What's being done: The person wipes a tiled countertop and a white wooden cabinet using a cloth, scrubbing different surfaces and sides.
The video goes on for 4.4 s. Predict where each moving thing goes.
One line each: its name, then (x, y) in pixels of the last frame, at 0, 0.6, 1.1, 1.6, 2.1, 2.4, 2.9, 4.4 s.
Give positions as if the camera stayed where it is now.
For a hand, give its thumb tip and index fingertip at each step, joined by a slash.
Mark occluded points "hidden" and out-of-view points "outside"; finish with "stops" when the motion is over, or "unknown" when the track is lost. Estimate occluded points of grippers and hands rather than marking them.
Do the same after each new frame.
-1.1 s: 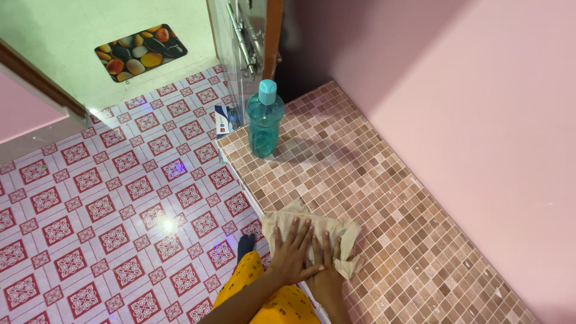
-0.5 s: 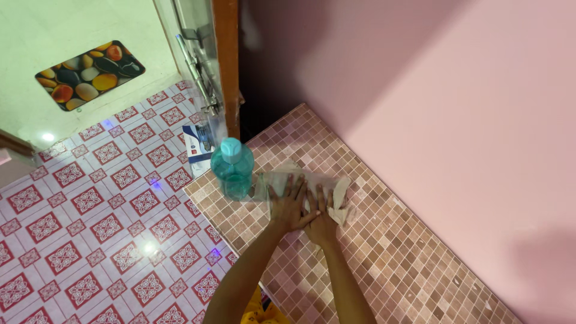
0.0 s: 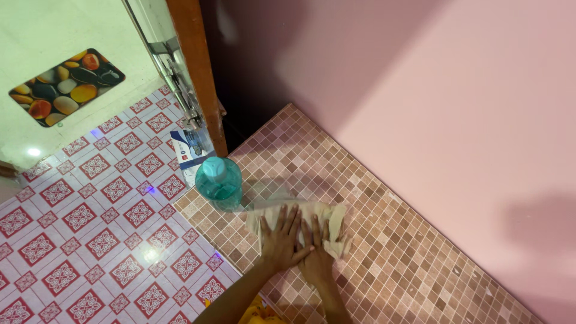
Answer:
beige cloth: (299, 228) (319, 203) (321, 224) (336, 193) (320, 224) (325, 211) (342, 197) (307, 274)
left hand: (313, 248)/(297, 212) (331, 224)/(321, 191) (327, 247)/(320, 213) (343, 212)/(340, 182) (324, 249)/(326, 213) (325, 238)/(327, 205) (343, 222)/(345, 191) (312, 296)/(304, 261)
right hand: (296, 247)/(304, 221) (315, 218)/(324, 201) (314, 239)/(324, 221) (328, 207)/(341, 191) (311, 240)/(325, 223) (313, 227)/(330, 213) (331, 214)/(346, 199) (299, 295)/(311, 272)

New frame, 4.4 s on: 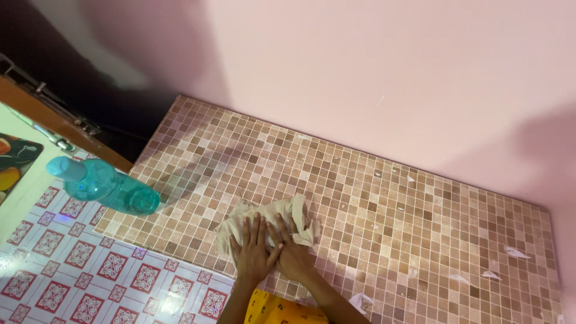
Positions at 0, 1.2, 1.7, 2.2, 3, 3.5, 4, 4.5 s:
beige cloth: (267, 228) (339, 291) (458, 315) (488, 269) (485, 230) outside (438, 302) (359, 279)
left hand: (281, 244)/(262, 218) (351, 323)/(334, 283) outside/(465, 311) (502, 297)/(491, 263) (501, 254)/(482, 222) outside outside/(428, 295) (365, 302)/(350, 274)
right hand: (268, 248)/(268, 223) outside/(342, 294) outside (480, 288)/(491, 269) (489, 250)/(492, 229) outside outside/(433, 298) (358, 307)/(356, 277)

